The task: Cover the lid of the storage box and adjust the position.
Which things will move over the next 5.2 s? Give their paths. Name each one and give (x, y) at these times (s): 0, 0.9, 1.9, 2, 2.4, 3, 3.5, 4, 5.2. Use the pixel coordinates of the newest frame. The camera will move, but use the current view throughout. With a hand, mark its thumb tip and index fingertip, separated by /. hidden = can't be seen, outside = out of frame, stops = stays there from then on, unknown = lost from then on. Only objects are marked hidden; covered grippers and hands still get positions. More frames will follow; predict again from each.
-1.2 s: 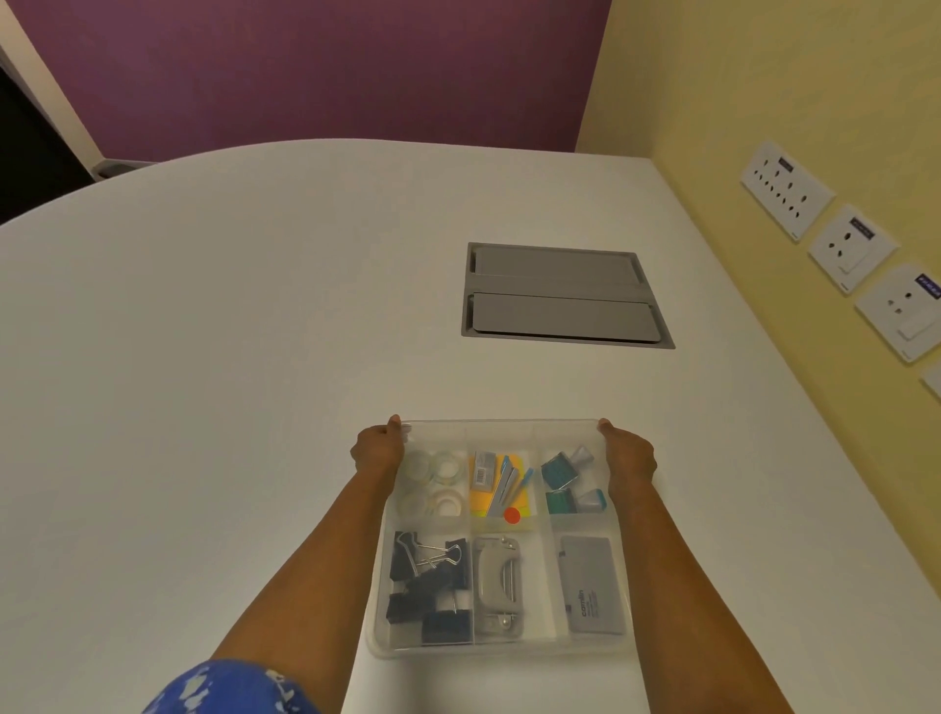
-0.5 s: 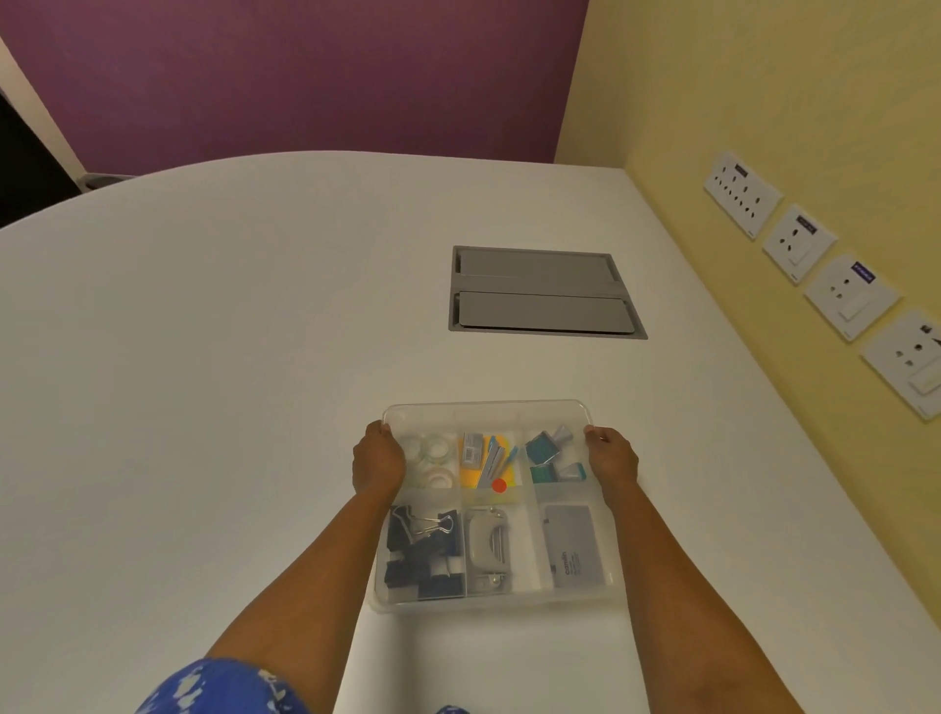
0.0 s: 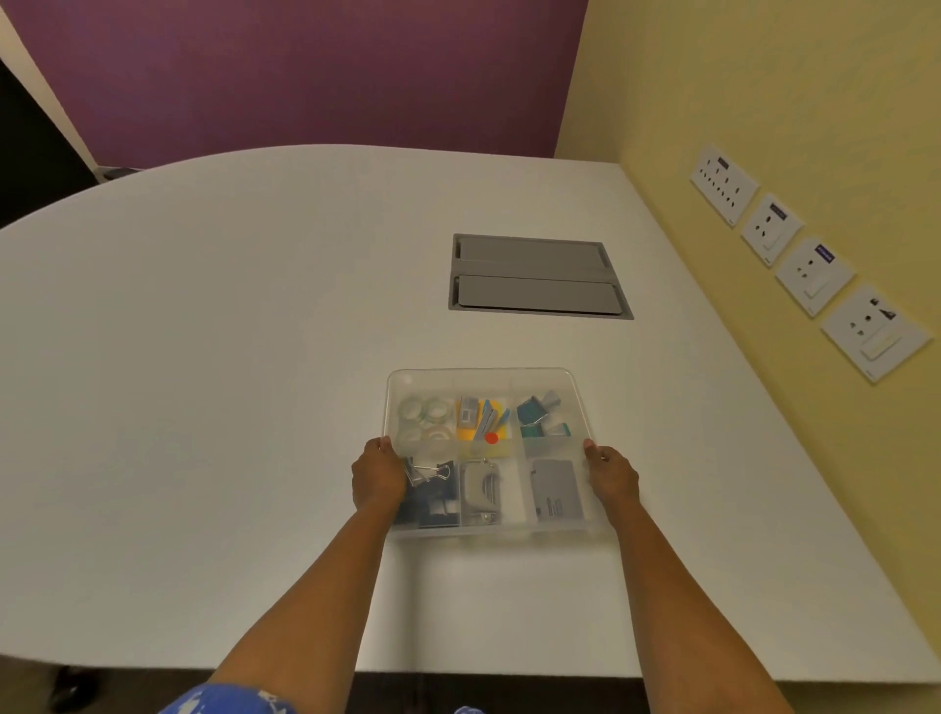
left hand: (379, 442)/(385, 450) (376, 502)/(384, 514) (427, 498)/(416, 466) (427, 497)/(416, 465) (419, 497)/(413, 463) (380, 511)/(376, 513) (388, 493)/(367, 480) (435, 404)/(415, 385) (437, 392)/(415, 360)
right hand: (593, 442)/(592, 458) (606, 497)/(595, 499) (601, 505)/(591, 515) (603, 505)/(591, 513) (612, 505)/(599, 510) (602, 508)/(597, 507) (597, 490)/(620, 475) (526, 410)/(546, 381) (521, 385)/(536, 358)

